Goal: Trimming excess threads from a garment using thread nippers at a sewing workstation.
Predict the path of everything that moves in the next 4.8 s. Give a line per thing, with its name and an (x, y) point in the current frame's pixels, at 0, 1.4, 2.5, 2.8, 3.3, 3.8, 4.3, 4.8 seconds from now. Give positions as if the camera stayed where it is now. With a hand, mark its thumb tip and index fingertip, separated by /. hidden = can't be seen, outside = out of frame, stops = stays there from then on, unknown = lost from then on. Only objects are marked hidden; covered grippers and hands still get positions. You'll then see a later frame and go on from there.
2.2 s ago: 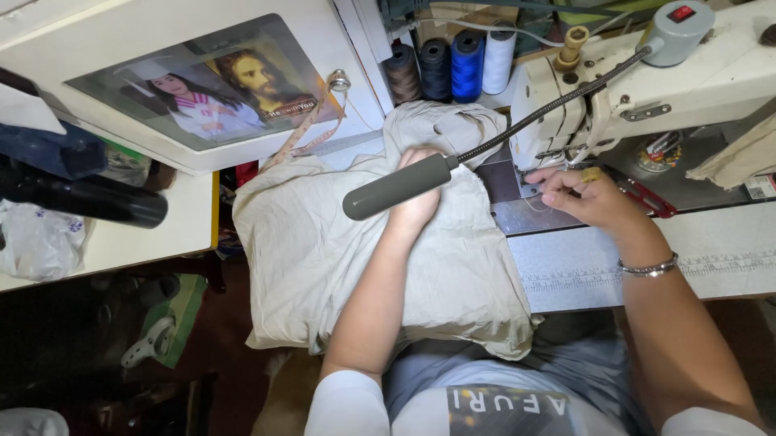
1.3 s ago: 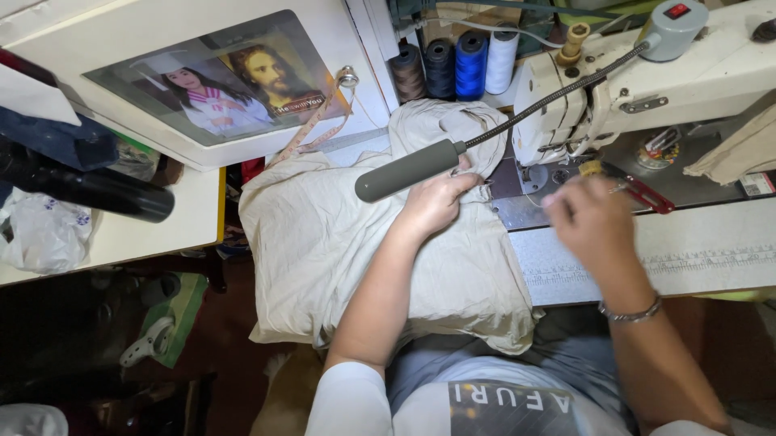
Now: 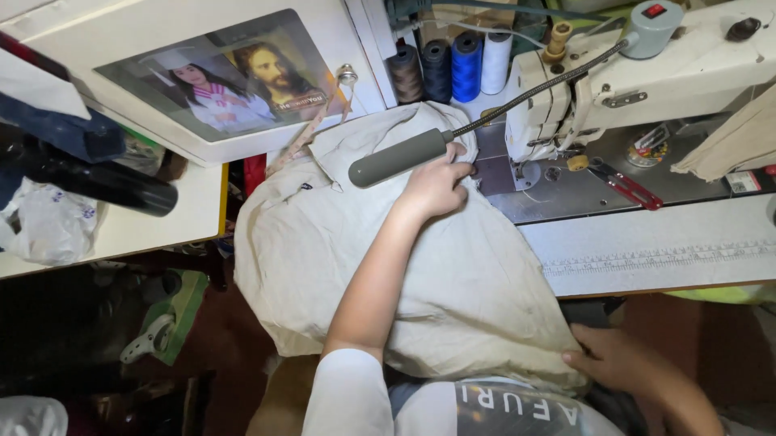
cream shirt garment: (394, 254) (399, 236) (399, 237) (399, 237) (398, 238) (411, 244) (425, 247) (413, 239)
red and black thread nippers: (627, 185) (627, 185) (563, 205) (477, 181) (489, 192) (598, 214) hidden hidden
left hand: (458, 189)/(473, 174) (486, 173)/(489, 171) (454, 162)/(453, 168) (463, 169)/(457, 179) (469, 171)/(465, 183) (470, 177)/(470, 173) (477, 171)/(486, 157) (470, 176)/(485, 156)
right hand: (566, 357)/(572, 353) (512, 191)/(513, 196) (554, 213)/(559, 193) (479, 192)/(487, 181) (476, 197)/(479, 176) (577, 204)/(573, 202) outside (734, 257)/(743, 243)

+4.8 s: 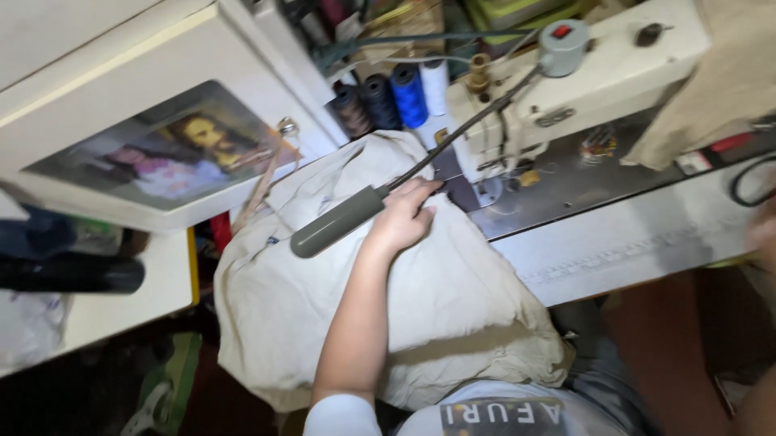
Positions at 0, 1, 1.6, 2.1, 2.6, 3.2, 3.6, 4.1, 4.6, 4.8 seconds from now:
cream shirt garment: (386, 281) (375, 284) (369, 283) (382, 291) (384, 276) (378, 282) (377, 274) stops
red and black thread nippers: hidden (593, 216) (491, 232) (538, 236) (559, 229) (582, 222) (617, 207) stops
left hand: (430, 208)/(441, 185) (404, 188)/(404, 195) (443, 207)/(443, 218) (442, 212)/(446, 205) (437, 205)/(447, 186) (434, 203)/(437, 195) (435, 193)/(433, 193) (433, 184)/(431, 181) (422, 198)/(426, 188) (431, 197)/(428, 188)
right hand: (694, 255)/(699, 239) (603, 237)/(604, 208) (479, 243)/(478, 215) (517, 232)/(517, 233) outside (581, 236)/(593, 216) (502, 219)/(498, 197) (459, 201)/(456, 197) (451, 197)/(450, 194) (443, 201)/(442, 193)

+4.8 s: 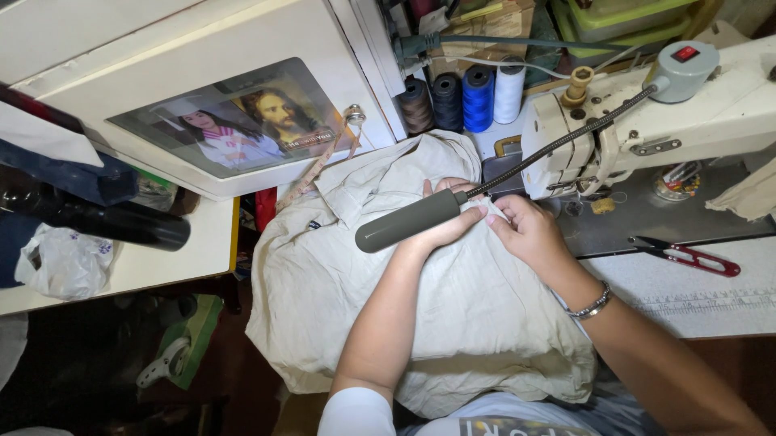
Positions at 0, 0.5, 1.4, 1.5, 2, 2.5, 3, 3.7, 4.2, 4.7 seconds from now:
right hand: (495, 218)/(496, 210) (497, 215)/(496, 211) (492, 221)/(486, 209) (490, 221)/(483, 209) (491, 225)/(483, 216) (496, 226)/(494, 210) (490, 224)/(487, 216) (485, 207)/(480, 195) stops

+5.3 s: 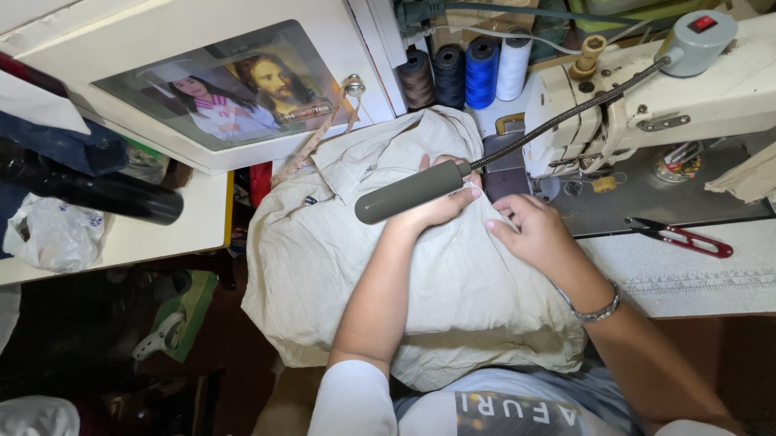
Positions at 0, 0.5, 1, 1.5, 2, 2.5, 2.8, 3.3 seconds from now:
left hand: (480, 194)/(479, 183) (482, 194)/(478, 187) (508, 209)/(500, 203) (522, 209)/(518, 199) (532, 208)/(526, 200) (544, 241)/(545, 212) stops
right hand: (494, 223)/(496, 207) (512, 227)/(509, 220) (539, 253)/(528, 240) (545, 262)/(535, 243) (560, 270)/(549, 248) (561, 275)/(549, 251) (573, 241)/(553, 229) (569, 215)/(544, 205)

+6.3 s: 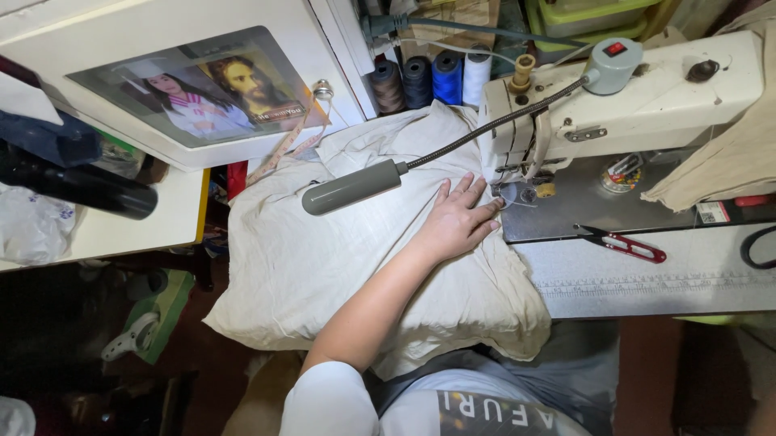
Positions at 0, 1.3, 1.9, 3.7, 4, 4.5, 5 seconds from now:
left hand: (499, 226)/(502, 205) (501, 231)/(500, 213) (498, 236)/(503, 217) (501, 235)/(498, 214) (500, 234)/(499, 213) (499, 252)/(501, 212) (495, 254)/(504, 217)

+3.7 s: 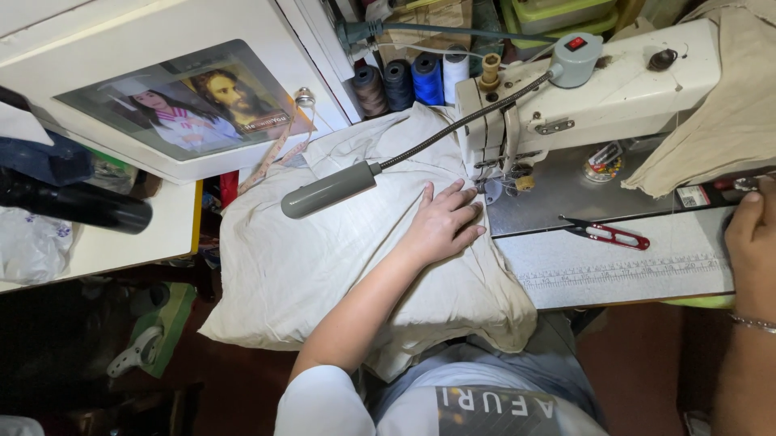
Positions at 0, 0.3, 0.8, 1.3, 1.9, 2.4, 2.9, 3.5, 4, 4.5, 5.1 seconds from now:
left hand: (481, 230)/(478, 210) (481, 229)/(479, 209) (481, 247)/(481, 208) (476, 249)/(484, 212) (483, 276)/(485, 238) (479, 278)/(489, 243) (474, 277)/(481, 253) (476, 255)/(479, 231) (483, 256)/(482, 222) (483, 240)/(480, 207) (478, 230)/(477, 198)
right hand: (758, 194)/(762, 175) (764, 193)/(752, 229) (497, 284)/(493, 256) (503, 297)/(503, 267) (495, 311)/(497, 281) (495, 317)/(496, 289) (497, 275)/(495, 257) (493, 276)/(490, 273) (491, 275)/(494, 272) (489, 259)/(494, 255) (487, 252)/(493, 246)

